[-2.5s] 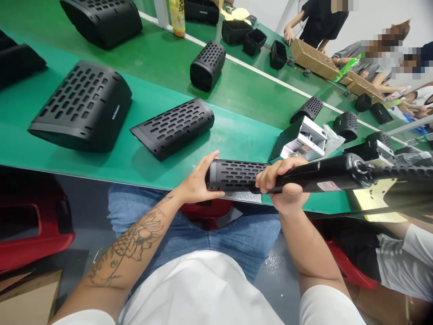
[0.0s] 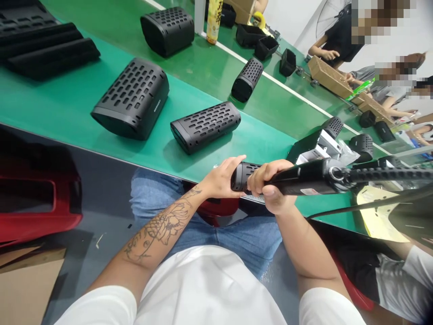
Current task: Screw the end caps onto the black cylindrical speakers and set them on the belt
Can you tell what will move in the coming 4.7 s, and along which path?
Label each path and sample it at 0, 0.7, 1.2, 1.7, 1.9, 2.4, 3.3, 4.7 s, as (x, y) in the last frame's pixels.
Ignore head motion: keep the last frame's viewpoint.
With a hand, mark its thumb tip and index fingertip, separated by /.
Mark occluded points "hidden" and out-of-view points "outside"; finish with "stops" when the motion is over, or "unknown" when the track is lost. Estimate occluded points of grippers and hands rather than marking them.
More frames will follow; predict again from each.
black electric screwdriver: (301, 179) (374, 158) (382, 174) (358, 188) (354, 187) (350, 191) (395, 174) (325, 172)
black perforated cylindrical speaker: (249, 177) (256, 190) (252, 173) (254, 175) (254, 175) (254, 176) (256, 175) (252, 174)
left hand: (244, 195)/(246, 157) (242, 232)/(269, 227) (252, 190)/(268, 166) (251, 189)/(269, 167) (251, 189)/(269, 168) (251, 189)/(269, 168) (235, 189)/(238, 151) (237, 190)/(240, 154)
right hand: (259, 189)/(265, 181) (359, 141)/(354, 151) (367, 159)/(358, 163) (332, 180)/(328, 181) (324, 182)/(323, 184) (316, 190)/(314, 188) (387, 168)/(361, 160) (284, 178)/(289, 176)

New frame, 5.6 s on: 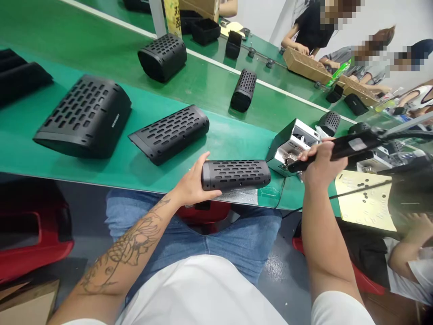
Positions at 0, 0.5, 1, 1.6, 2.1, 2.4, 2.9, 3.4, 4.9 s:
black electric screwdriver: (337, 150) (274, 179) (354, 139) (360, 162) (258, 171) (243, 175) (239, 181) (413, 199) (338, 147)
black perforated cylindrical speaker: (235, 174) (228, 179) (234, 178) (236, 178) (226, 178) (224, 179) (222, 180) (234, 162) (254, 91)
black perforated cylindrical speaker: (244, 89) (244, 89) (244, 89) (244, 89) (244, 89) (244, 89) (244, 89) (244, 89) (245, 130)
left hand: (220, 191)/(210, 151) (223, 196)/(217, 155) (222, 195)/(216, 158) (221, 197)/(216, 159) (225, 199)/(220, 158) (226, 198)/(221, 159) (227, 198)/(223, 158) (224, 180)/(209, 149) (224, 155)/(210, 122)
right hand: (338, 136)/(329, 143) (250, 206)/(241, 168) (346, 121)/(343, 130) (357, 148)/(337, 146) (232, 198)/(230, 168) (209, 199)/(222, 178) (199, 208)/(222, 184) outside/(368, 168) (336, 138)/(320, 142)

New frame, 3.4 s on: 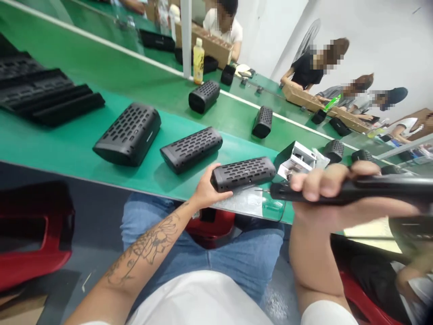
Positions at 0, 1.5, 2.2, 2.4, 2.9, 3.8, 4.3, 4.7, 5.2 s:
black electric screwdriver: (365, 190) (331, 164) (334, 193) (325, 190) (318, 193) (335, 167) (308, 188) (297, 184) (294, 185)
black perforated cylindrical speaker: (244, 174) (264, 120) stops
black perforated cylindrical speaker: (262, 121) (257, 148) (245, 188) (245, 189) (244, 189) stops
left hand: (232, 191)/(221, 163) (234, 168)/(224, 141) (219, 204)/(224, 175) (221, 205)/(225, 175) (221, 207)/(225, 176) (222, 208)/(225, 177) stops
right hand: (385, 204)/(341, 173) (327, 157)/(316, 160) (333, 203)/(311, 186) (319, 198)/(302, 189) (303, 200)/(296, 195) (334, 155)/(325, 162) (295, 194)/(283, 187) (277, 190)/(275, 189) (270, 196)/(269, 191)

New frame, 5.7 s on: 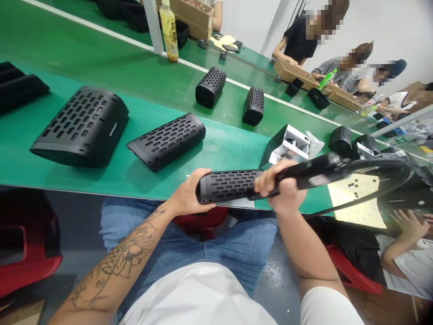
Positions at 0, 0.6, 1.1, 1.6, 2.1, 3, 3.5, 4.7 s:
black electric screwdriver: (301, 175) (333, 153) (269, 185) (253, 189) (239, 194) (334, 155) (315, 175) (304, 174)
black perforated cylindrical speaker: (230, 186) (234, 185) (228, 185) (223, 187) (222, 187) (228, 177) stops
left hand: (213, 203)/(212, 171) (213, 203)/(213, 170) (218, 205)/(216, 170) (220, 206)/(218, 172) (220, 205)/(214, 173) (234, 193)/(241, 164) stops
right hand: (281, 175)/(273, 170) (326, 141)/(321, 148) (235, 199)/(238, 180) (210, 214)/(223, 194) (195, 231)/(214, 202) (319, 143)/(316, 149) (291, 171)/(291, 171) (270, 179)/(276, 177)

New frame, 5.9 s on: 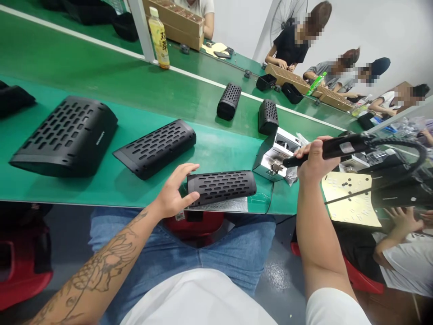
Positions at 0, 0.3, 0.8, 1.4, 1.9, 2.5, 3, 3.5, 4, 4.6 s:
black electric screwdriver: (332, 149) (312, 152) (286, 187) (262, 186) (279, 175) (315, 156) (238, 186) (235, 193) (224, 192) (311, 152)
black perforated cylindrical speaker: (221, 186) (221, 187) (219, 187) (217, 188) (219, 188) (223, 190) (213, 191) (210, 193) (208, 193) (229, 100)
left hand: (201, 191)/(200, 165) (207, 206)/(199, 168) (208, 206)/(201, 169) (209, 208)/(203, 171) (207, 208)/(199, 171) (206, 210)/(202, 173) (211, 210)/(207, 173) (213, 210)/(209, 175) (211, 209)/(207, 175) (231, 119)/(211, 103)
right hand: (313, 137)/(312, 142) (299, 141)/(301, 146) (278, 200)/(265, 179) (232, 199)/(241, 193) (259, 177)/(257, 172) (306, 143)/(304, 149) (205, 208)/(214, 183) (192, 218)/(209, 202) (187, 226)/(206, 198) (295, 142)/(298, 149)

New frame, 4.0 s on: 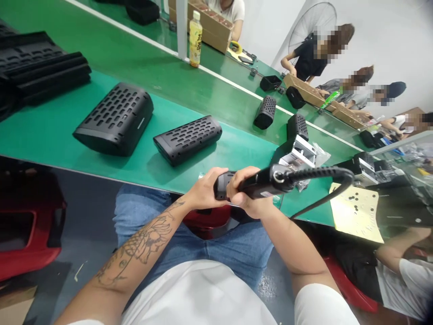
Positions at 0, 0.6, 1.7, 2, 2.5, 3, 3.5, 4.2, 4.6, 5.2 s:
black electric screwdriver: (262, 182) (332, 161) (382, 196) (389, 212) (329, 190) (325, 189) (354, 171) (358, 188) (311, 183) (298, 186)
black perforated cylindrical speaker: (233, 185) (257, 104) (260, 106) stops
black perforated cylindrical speaker: (265, 112) (265, 112) (264, 142) (249, 184) (246, 185) (247, 183) (248, 181) (247, 182) (244, 183) (243, 184)
left hand: (228, 202)/(228, 170) (252, 122)/(236, 105) (233, 166)/(222, 138) (213, 197)/(219, 166) (214, 200)/(220, 169) (215, 200)/(220, 169) (216, 201)/(220, 170) (220, 203)/(221, 169) stops
right hand: (236, 205)/(240, 187) (318, 149)/(318, 157) (371, 194)/(355, 183) (388, 219)/(353, 196) (316, 188)/(306, 183) (302, 192)/(298, 192) (336, 162)/(326, 166) (342, 181)/(326, 176) (288, 183)/(285, 184) (265, 192)/(268, 192)

